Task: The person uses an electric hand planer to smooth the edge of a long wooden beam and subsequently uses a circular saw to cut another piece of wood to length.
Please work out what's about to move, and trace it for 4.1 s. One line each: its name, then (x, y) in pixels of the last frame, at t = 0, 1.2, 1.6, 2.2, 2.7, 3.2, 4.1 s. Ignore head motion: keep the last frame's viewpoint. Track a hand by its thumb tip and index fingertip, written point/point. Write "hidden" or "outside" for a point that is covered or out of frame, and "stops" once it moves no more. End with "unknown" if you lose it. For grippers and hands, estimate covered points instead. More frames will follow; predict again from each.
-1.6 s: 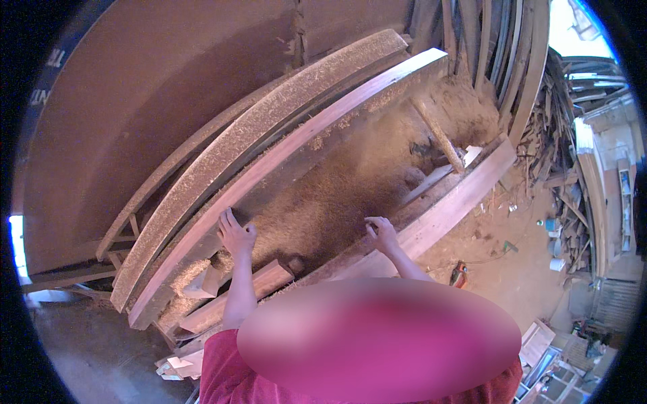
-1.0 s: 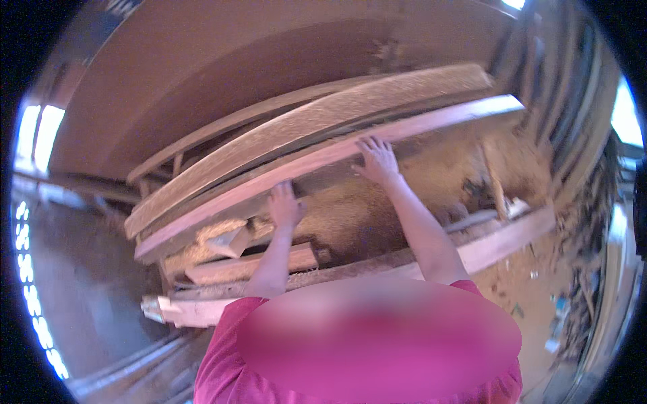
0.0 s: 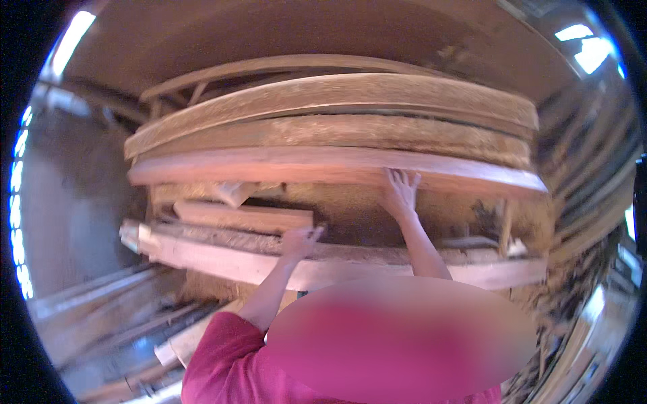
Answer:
long pinkish wooden beam: (349, 168) (386, 203) (345, 255) (344, 281) (341, 282) (323, 291) (294, 273)
left hand: (319, 231)/(313, 229) (253, 190)/(259, 187) (288, 244)/(292, 241) (309, 273)/(308, 271) (313, 276)/(312, 275) (288, 296)/(303, 275) (261, 274)/(268, 262)
right hand: (383, 197)/(386, 168) (439, 209)/(445, 221) (474, 268)/(466, 260) (471, 284)/(462, 281) (465, 287)/(485, 283) (422, 313)/(421, 283) (394, 296)/(387, 270)

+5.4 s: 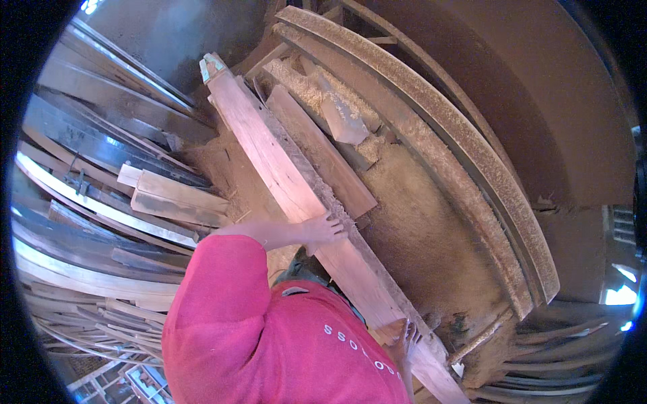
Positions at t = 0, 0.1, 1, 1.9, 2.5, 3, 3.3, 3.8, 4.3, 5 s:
long pinkish wooden beam: (328, 244) (324, 242) (365, 292) (423, 357) stops
blue and silver circular saw: hidden hidden (286, 372) (286, 372) (286, 372) (286, 372) (286, 372) (286, 372) (284, 374) outside
left hand: (308, 252)/(346, 231) (304, 252)/(339, 232) (288, 230)/(321, 207) (421, 371)/(434, 374) (432, 379)/(460, 374) (438, 370)/(462, 371) (439, 362)/(463, 363) (369, 362)/(376, 353) (360, 364)/(360, 354) (373, 386)/(382, 378)
right hand: (382, 344)/(408, 319) (379, 344)/(403, 318) (352, 308)/(378, 303) (258, 331)/(253, 328) (298, 368)/(294, 362) (288, 356)/(287, 352) (293, 369)/(291, 364) (307, 372)/(305, 370) (289, 351)/(285, 352) outside

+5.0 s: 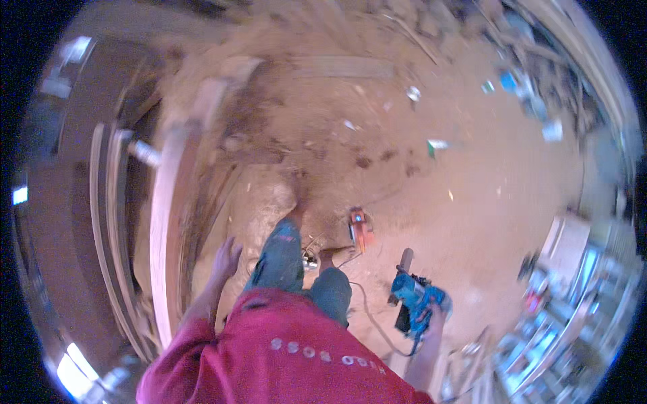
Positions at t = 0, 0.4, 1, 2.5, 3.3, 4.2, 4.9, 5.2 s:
blue and silver circular saw: (418, 300) (430, 341) hidden (99, 83) (94, 85) (94, 93) stops
left hand: (239, 249)/(232, 238) (210, 236)/(220, 238) (173, 294)/(182, 288) (205, 69)/(160, 123) (204, 74)/(157, 127) (204, 82)/(158, 135) (206, 87)/(159, 139) (206, 90)/(160, 140)
right hand: (431, 303)/(432, 298) (448, 340)/(469, 321) unknown

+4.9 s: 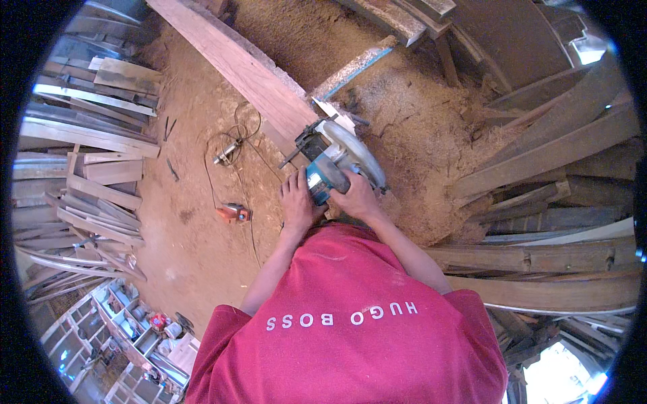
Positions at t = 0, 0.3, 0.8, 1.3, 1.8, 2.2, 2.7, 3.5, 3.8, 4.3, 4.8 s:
blue and silver circular saw: (335, 165) (334, 164) (333, 163) (332, 161) (330, 159) (331, 158) (329, 155) (327, 154) (324, 151) (319, 147) (315, 143)
left hand: (323, 206)/(302, 167) (322, 205)/(301, 167) (319, 204)/(300, 166) (318, 203)/(298, 165) (317, 200)/(294, 164) (316, 201)/(293, 165) (315, 197)/(289, 162) (309, 192)/(285, 156) (308, 190)/(283, 155) (302, 186)/(276, 150) (297, 182)/(272, 144)
right hand: (328, 191)/(339, 172) (327, 191)/(337, 172) (325, 190)/(334, 171) (322, 189)/(330, 170) (318, 187)/(327, 171) (316, 187)/(324, 174) (314, 185)/(320, 173) (308, 181)/(315, 170) (306, 177)/(313, 168) (301, 173)/(308, 163) (295, 166)/(301, 158)

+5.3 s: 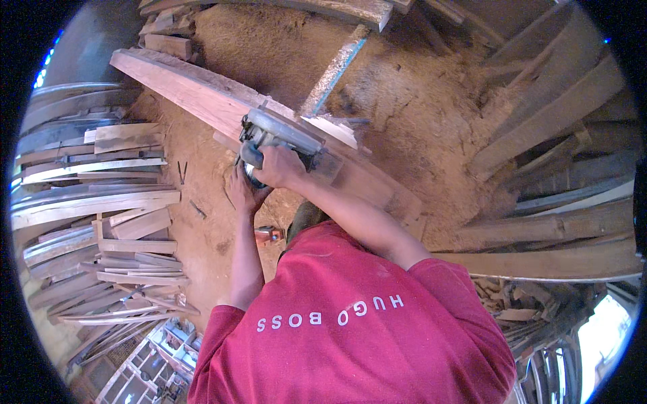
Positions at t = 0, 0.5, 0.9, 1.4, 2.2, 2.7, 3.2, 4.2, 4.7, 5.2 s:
blue and silver circular saw: (276, 144) (271, 142) (267, 140) (267, 138) (258, 134) (255, 131) (250, 129) (242, 123) (239, 120) (236, 120)
left hand: (274, 184)/(241, 157) (268, 180)/(238, 154) (265, 179)/(233, 154) (264, 177)/(232, 151) (256, 171)/(228, 146) (252, 168)/(225, 144) (246, 164)/(222, 141) (238, 154)/(216, 134) (234, 151)/(214, 132) (231, 149)/(211, 131)
right hand: (255, 167)/(262, 157) (250, 166)/(258, 157) (245, 164)/(254, 156) (245, 160)/(252, 152) (237, 156)/(242, 148) (234, 152)/(240, 144) (230, 148)/(236, 140) (222, 139)/(229, 133) (220, 136)/(226, 130) (218, 134)/(224, 128)

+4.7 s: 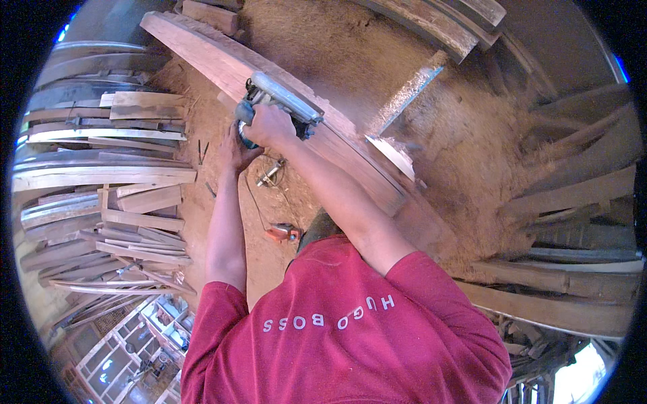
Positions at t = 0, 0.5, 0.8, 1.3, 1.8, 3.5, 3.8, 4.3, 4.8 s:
blue and silver circular saw: (275, 109) (270, 108) (272, 104) (273, 103) (274, 99) (272, 89) (270, 88) (262, 86) (255, 80)
left hand: (262, 148)/(238, 118) (258, 144)/(235, 117) (260, 140)/(238, 113) (261, 138)/(240, 110) (262, 132)/(242, 105) (266, 120)/(248, 95) (262, 118)/(245, 95) (253, 115)/(236, 92) (247, 111)/(230, 86)
right hand: (246, 127)/(256, 119) (243, 124)/(252, 116) (246, 119)/(254, 111) (250, 118)/(257, 110) (252, 112)/(258, 105) (258, 101)/(264, 94) (253, 100)/(260, 94) (244, 96)/(252, 90) (237, 90)/(244, 85)

